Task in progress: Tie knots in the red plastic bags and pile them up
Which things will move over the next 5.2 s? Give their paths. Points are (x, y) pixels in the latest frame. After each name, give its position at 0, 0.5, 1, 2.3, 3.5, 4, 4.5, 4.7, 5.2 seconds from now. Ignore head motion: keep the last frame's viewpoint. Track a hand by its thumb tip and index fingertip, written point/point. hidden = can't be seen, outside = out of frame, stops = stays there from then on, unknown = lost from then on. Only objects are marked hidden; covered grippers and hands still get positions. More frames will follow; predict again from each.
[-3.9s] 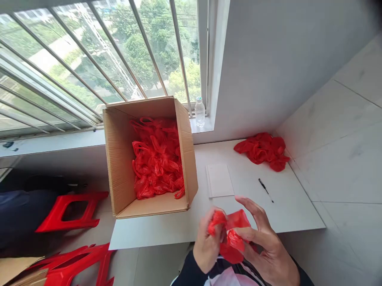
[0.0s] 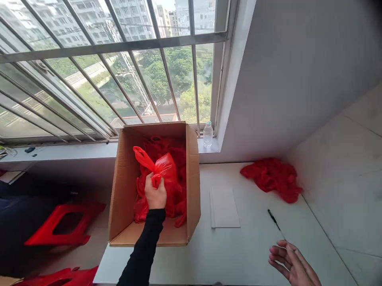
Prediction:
red plastic bag: hidden (270, 171) (268, 180) (242, 228) stops
right hand: (287, 245)/(278, 244) (273, 187)/(272, 189) (263, 183)/(268, 183) unknown

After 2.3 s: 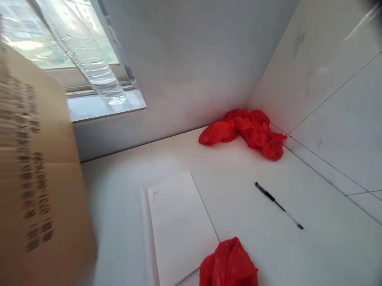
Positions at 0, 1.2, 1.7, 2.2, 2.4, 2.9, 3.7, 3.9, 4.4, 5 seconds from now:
red plastic bag: (229, 266) (229, 266) (229, 266) (229, 266) (219, 268) (224, 257) (233, 245) (225, 250) (221, 261) (225, 263)

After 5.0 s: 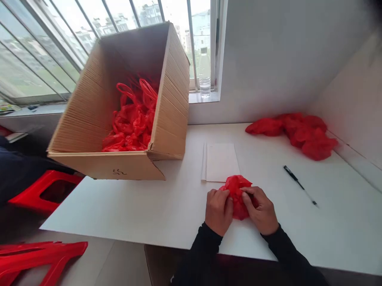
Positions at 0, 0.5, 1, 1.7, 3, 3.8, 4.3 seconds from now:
red plastic bag: (238, 196) (229, 194) (230, 193) (223, 197) (231, 207) (229, 203) (226, 198)
left hand: (228, 200)/(233, 198) (221, 193)/(223, 193) (221, 196)/(223, 193) (212, 191)/(215, 192) (218, 192)/(219, 188) (208, 190)/(210, 189) (195, 190)/(195, 183)
right hand: (244, 195)/(240, 192) (246, 197)/(246, 191) (252, 191)/(248, 195) (238, 207)/(233, 190) (260, 193)/(258, 192) (262, 186)/(261, 189) (284, 185)/(282, 181)

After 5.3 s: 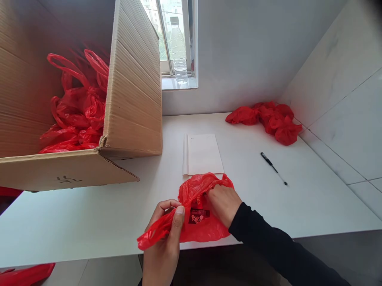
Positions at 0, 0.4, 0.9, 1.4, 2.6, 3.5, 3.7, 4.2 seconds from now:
red plastic bag: (200, 211) (198, 214) (199, 217) (201, 213) hidden (197, 231) (205, 223) (209, 216)
left hand: (183, 207)/(179, 208) (173, 204)/(172, 204) (174, 203)/(174, 206) (178, 204)/(179, 205) unknown
right hand: (214, 198)/(210, 202) (203, 201)/(195, 199) (217, 207)/(210, 205) (221, 217)/(215, 220) unknown

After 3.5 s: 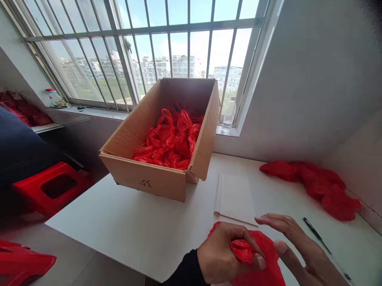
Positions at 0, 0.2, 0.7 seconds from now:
red plastic bag: (254, 258) (258, 257) (261, 253)
left hand: (269, 264)/(262, 266) (248, 246)/(263, 243) (242, 232)/(252, 210)
right hand: (269, 244)/(255, 227) (259, 224)/(241, 220) (257, 222)/(252, 225)

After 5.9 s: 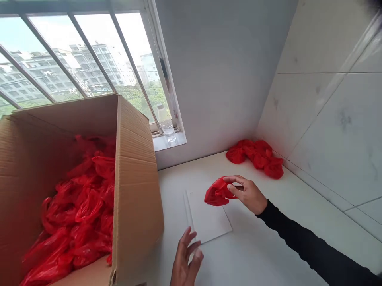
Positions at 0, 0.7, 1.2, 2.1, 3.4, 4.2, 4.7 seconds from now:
red plastic bag: (218, 192) (217, 252) (227, 263) (227, 260) (231, 259) (237, 249) (227, 243)
left hand: (196, 245)/(191, 230) (209, 248)/(213, 238) (219, 260)/(221, 250) (220, 253)/(223, 253) (211, 262)/(216, 256) (218, 247)/(222, 246) (213, 250)/(210, 244)
right hand: (228, 184)/(223, 180) (222, 251)/(217, 241) (228, 232)/(230, 241) (229, 255)/(226, 253) (243, 235)/(240, 222) (252, 232)/(253, 237) (246, 249)/(236, 239)

